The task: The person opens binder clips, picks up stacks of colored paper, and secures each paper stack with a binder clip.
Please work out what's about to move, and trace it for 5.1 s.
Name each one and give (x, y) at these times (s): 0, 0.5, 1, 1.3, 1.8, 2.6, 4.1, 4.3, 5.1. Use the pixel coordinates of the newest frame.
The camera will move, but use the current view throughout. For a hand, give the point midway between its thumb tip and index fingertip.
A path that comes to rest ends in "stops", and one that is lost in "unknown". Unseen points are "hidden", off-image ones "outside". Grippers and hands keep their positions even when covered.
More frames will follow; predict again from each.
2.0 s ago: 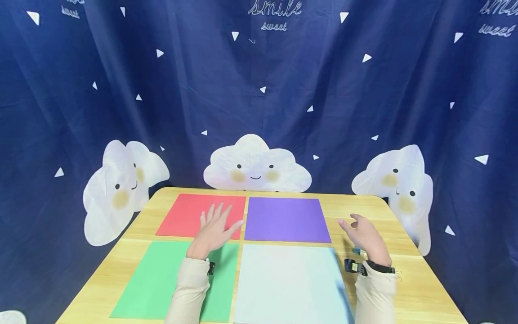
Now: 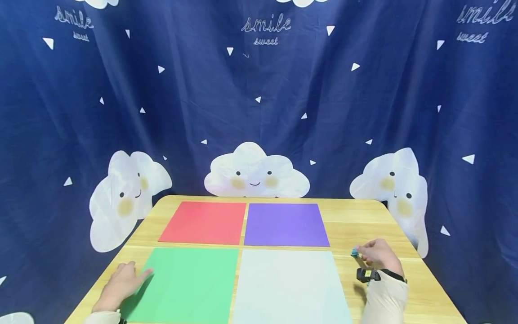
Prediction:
green paper stack: (185, 285) (185, 285) (185, 285) (185, 285) (185, 285) hidden (190, 252) (191, 262) (207, 237)
turquoise binder clip: (355, 253) (352, 253) (352, 253) (352, 254) (352, 251) (355, 250) (352, 243) (352, 243) (350, 239)
left hand: (140, 270) (144, 283) (143, 285) (143, 286) (143, 282) unknown
right hand: (359, 251) (357, 254) (357, 256) (357, 254) (358, 255) (361, 247) (357, 241) stops

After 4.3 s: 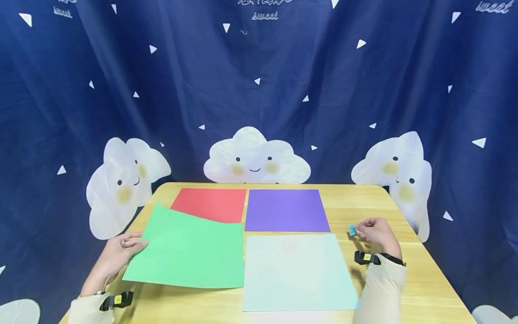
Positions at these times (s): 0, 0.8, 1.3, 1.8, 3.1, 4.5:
green paper stack: (191, 251) (206, 226) (233, 212) (246, 205) (251, 206) (250, 208)
turquoise binder clip: (353, 230) (350, 227) (349, 222) (328, 212) (308, 197) (304, 203)
left hand: (143, 238) (154, 227) (184, 210) (199, 202) (205, 200) (205, 199)
right hand: (358, 228) (356, 226) (353, 221) (332, 209) (312, 198) (308, 203)

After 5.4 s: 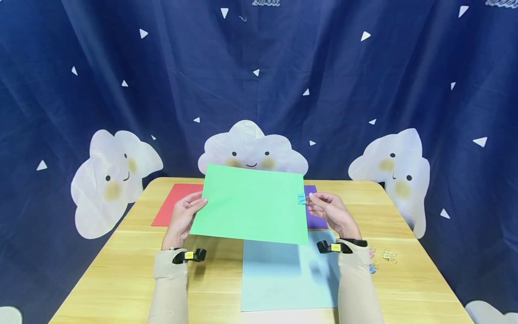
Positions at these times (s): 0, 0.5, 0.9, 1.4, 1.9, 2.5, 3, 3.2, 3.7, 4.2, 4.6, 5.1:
green paper stack: (252, 203) (250, 202) (248, 201) (249, 202) (245, 207) (218, 215) (201, 224) (193, 232) (187, 245) (184, 256) (182, 260) (181, 263)
turquoise binder clip: (302, 199) (300, 197) (297, 195) (297, 192) (292, 195) (267, 201) (251, 209) (244, 217) (235, 231) (231, 244) (230, 248) (229, 251)
left hand: (204, 196) (202, 196) (200, 195) (200, 196) (196, 201) (168, 214) (150, 224) (144, 230) (135, 241) (136, 248) (134, 254) (131, 255)
right hand: (308, 197) (307, 195) (296, 209) (295, 209) (292, 211) (266, 218) (250, 225) (244, 232) (232, 250) (225, 264) (225, 269) (224, 272)

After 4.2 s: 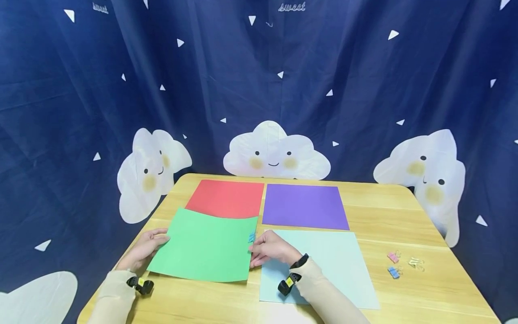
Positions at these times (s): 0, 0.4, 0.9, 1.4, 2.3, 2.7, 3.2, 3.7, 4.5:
left hand: (167, 236) (166, 240) (163, 241) (163, 240) (175, 223) (214, 212) (238, 217) (244, 220) (263, 232)
right hand: (246, 255) (246, 260) (245, 263) (245, 264) (256, 249) (279, 221) (322, 208) (389, 237) (393, 271)

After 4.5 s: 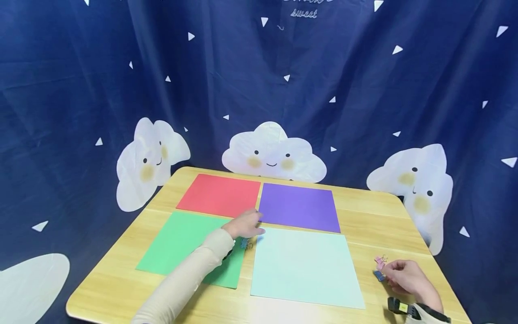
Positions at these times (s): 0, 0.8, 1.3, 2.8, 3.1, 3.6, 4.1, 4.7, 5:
blue binder clip: (380, 275) (380, 273) (381, 272) (382, 271) (381, 270) (381, 266) (379, 263) (376, 262) (375, 261)
left hand: (260, 230) (267, 233) (268, 235) (270, 236) (268, 234) stops
right hand: (382, 272) (382, 274) (383, 273) (385, 272) (385, 270) (383, 263) stops

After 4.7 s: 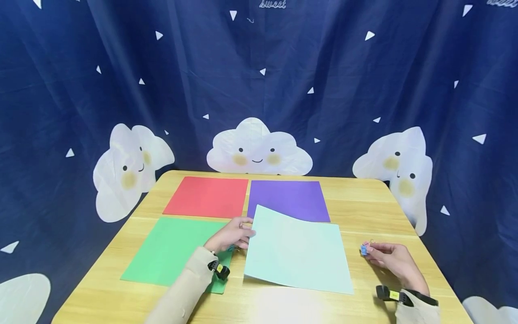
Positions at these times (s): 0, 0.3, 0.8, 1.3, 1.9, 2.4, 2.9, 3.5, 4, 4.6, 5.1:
pale blue paper stack: (297, 251) (297, 252) (294, 246) (291, 243) (289, 240) (288, 236) (282, 233) stops
blue binder clip: (363, 250) (362, 249) (365, 248) (367, 244) (359, 245) (354, 240) (346, 227) (339, 228) (335, 227) (333, 227) (331, 228)
left hand: (253, 228) (253, 229) (249, 227) (247, 225) (243, 223) (241, 221) (236, 218) stops
right hand: (368, 249) (366, 252) (369, 248) (372, 245) (362, 243) (356, 240) (349, 229) (341, 227) (340, 226) (337, 227) (335, 226)

